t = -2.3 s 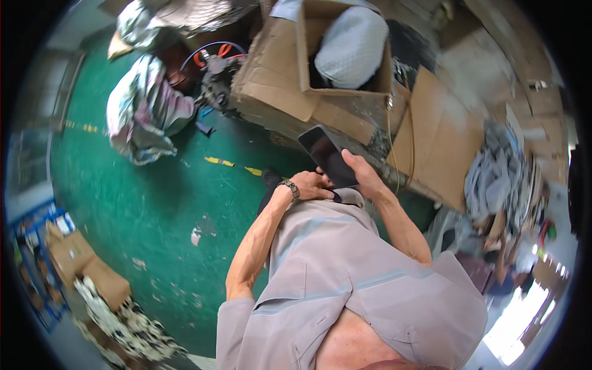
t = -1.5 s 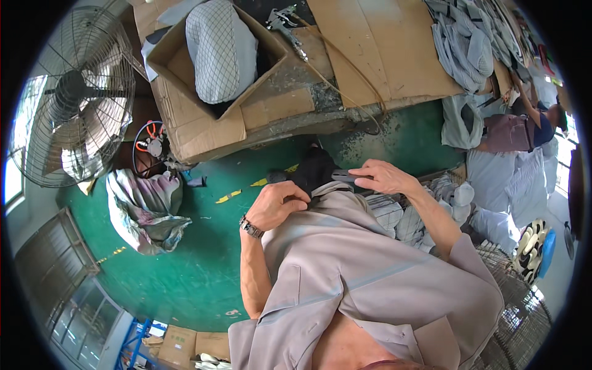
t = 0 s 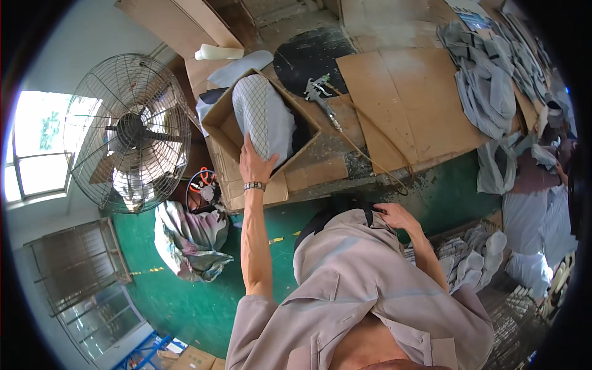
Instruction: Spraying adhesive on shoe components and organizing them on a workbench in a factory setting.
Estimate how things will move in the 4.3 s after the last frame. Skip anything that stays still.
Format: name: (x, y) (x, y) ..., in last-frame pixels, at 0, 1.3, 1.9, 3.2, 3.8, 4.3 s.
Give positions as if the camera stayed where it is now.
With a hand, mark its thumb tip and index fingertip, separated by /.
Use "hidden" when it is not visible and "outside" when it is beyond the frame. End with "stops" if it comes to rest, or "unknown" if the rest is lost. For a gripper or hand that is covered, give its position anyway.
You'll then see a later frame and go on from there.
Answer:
stack of grey shoe uppers: (263, 118) (259, 117) (258, 121) (272, 60) (418, 22) (432, 91)
second stack of grey shoe uppers: hidden hidden hidden (266, 132) (285, 125) (243, 148)
left hand: (276, 156)/(247, 133) (250, 170)/(238, 161) (269, 165)/(239, 159) (261, 168)/(256, 159) (266, 167)/(260, 158) (231, 195)/(218, 189)
right hand: (377, 214)/(376, 207) (275, 154)/(260, 145) (272, 146)/(248, 138) (268, 54)/(269, 48) (481, 20)/(477, 16) (486, 87)/(482, 82)

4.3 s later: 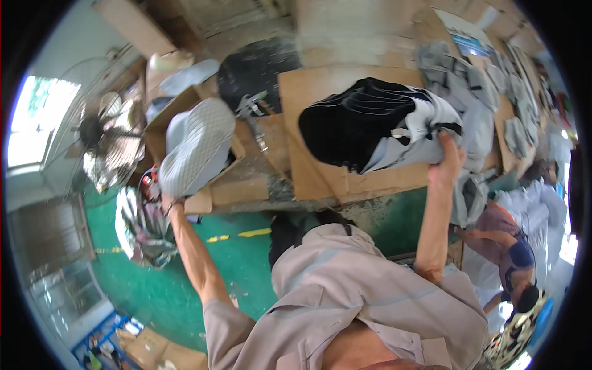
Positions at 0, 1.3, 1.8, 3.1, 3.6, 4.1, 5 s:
stack of grey shoe uppers: (379, 127) (364, 174) (373, 164) (365, 134) stops
second stack of grey shoe uppers: (197, 148) (215, 132) (215, 132) hidden hidden hidden hidden
grey shoe upper with black lining: hidden hidden (368, 238) (368, 238) (368, 238) (363, 241) (355, 284)
left hand: (179, 189)/(170, 181) (307, 150)/(343, 154) (332, 155)/(346, 157) (325, 235)/(327, 230) (302, 230)/(297, 226) (309, 227)/(309, 224) (376, 292)/(368, 293)
right hand: (443, 135)/(442, 128) (388, 199)/(397, 183) (359, 225)/(389, 184) (331, 263)/(334, 260) (349, 248)/(351, 248) (375, 256)/(381, 255) (355, 331)/(362, 329)

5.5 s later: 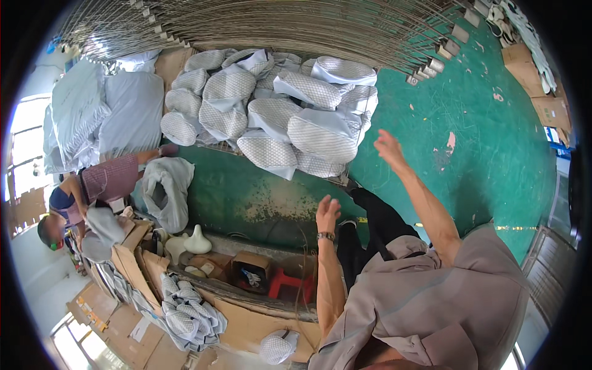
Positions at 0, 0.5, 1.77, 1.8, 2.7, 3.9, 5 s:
left hand: (334, 200)/(328, 195) (317, 241)/(316, 238) (322, 276)/(321, 273) (322, 278)/(321, 275) (359, 254)/(360, 252) (356, 249)/(357, 247) (285, 340)/(288, 348)
right hand: (376, 142)/(380, 129) (411, 92)/(412, 87) (343, 193)/(339, 174) (341, 192)/(337, 173) (282, 161)/(276, 161) (280, 174)/(267, 158) (312, 219)/(322, 209)

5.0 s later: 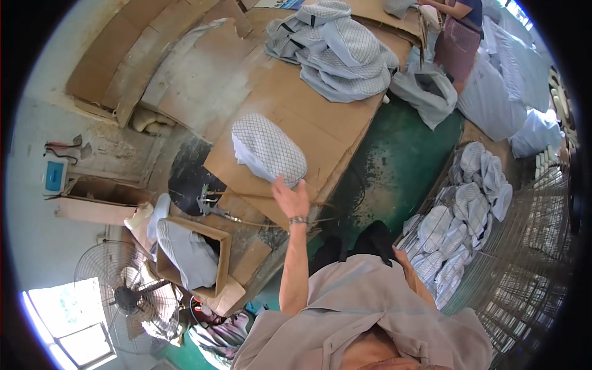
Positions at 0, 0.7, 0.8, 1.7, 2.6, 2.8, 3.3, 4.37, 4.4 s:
metal spray gun: (211, 204) (211, 204) (211, 204) (211, 204) (258, 152) (305, 121) (357, 150) (271, 196) (267, 194)
left hand: (303, 181)/(279, 175) (281, 161)/(278, 160) (284, 164)/(281, 162) (244, 187)/(223, 196) (314, 181)/(295, 177) (366, 201)/(346, 168) (285, 147)/(257, 141) unknown
right hand: (391, 245)/(392, 255) (346, 157)/(346, 157) (326, 141)/(325, 136) (322, 173)/(324, 154) (255, 177)/(253, 148) (321, 141)/(317, 132) (386, 174)/(374, 150) (275, 230)/(269, 167) (267, 230)/(265, 165)

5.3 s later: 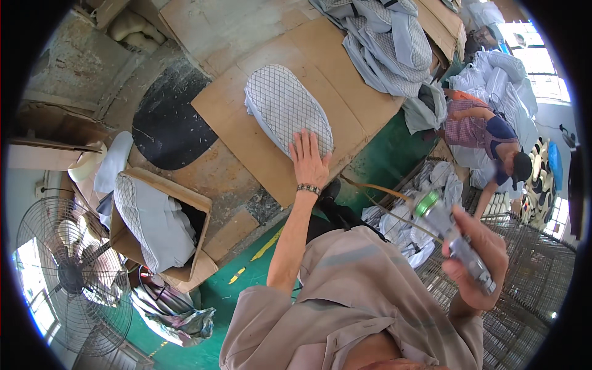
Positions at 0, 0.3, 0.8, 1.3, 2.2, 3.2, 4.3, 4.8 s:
metal spray gun: (453, 240) (457, 242) (463, 247) (465, 257) (469, 252) (480, 226) (463, 201) (458, 191)
grey shoe upper with black heel strip: (289, 110) (289, 110) (289, 110) (289, 110) (289, 110) (292, 113) (294, 97) (307, 79)
left hand: (328, 154)/(311, 133) (324, 174)/(317, 158) (312, 202)/(309, 197) (303, 212)/(300, 208) (274, 170)/(271, 167) (289, 152)/(287, 156) (274, 123)/(269, 127) (276, 87)/(271, 96)
right hand: (443, 270)/(461, 204) (442, 272)/(458, 217) (447, 270)/(457, 225) (453, 274)/(458, 236) (462, 272)/(458, 243) (465, 234)/(470, 198) (450, 215)/(455, 184) (449, 202)/(451, 176)

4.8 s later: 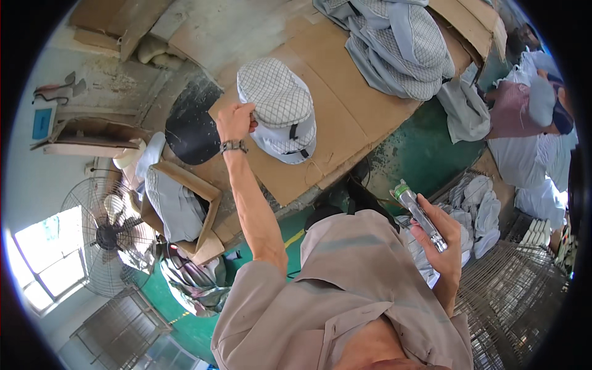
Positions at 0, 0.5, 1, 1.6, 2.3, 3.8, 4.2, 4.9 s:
metal spray gun: (419, 216) (394, 172) (339, 116) (339, 116) (339, 116) (339, 116) (339, 116) (335, 115)
grey shoe upper with black heel strip: (275, 94) (269, 96) (261, 96) (222, 23) (353, 32) outside (439, 9) (414, 23)
left hand: (251, 104)/(250, 111) (243, 114)/(247, 120) (234, 115)/(241, 115) (185, 8)/(186, 13) (369, 88)/(358, 69) unknown
right hand: (415, 228)/(421, 196) (392, 186)/(396, 154) (311, 134)/(315, 122) (309, 145)/(309, 150) (353, 142)/(354, 127) unknown

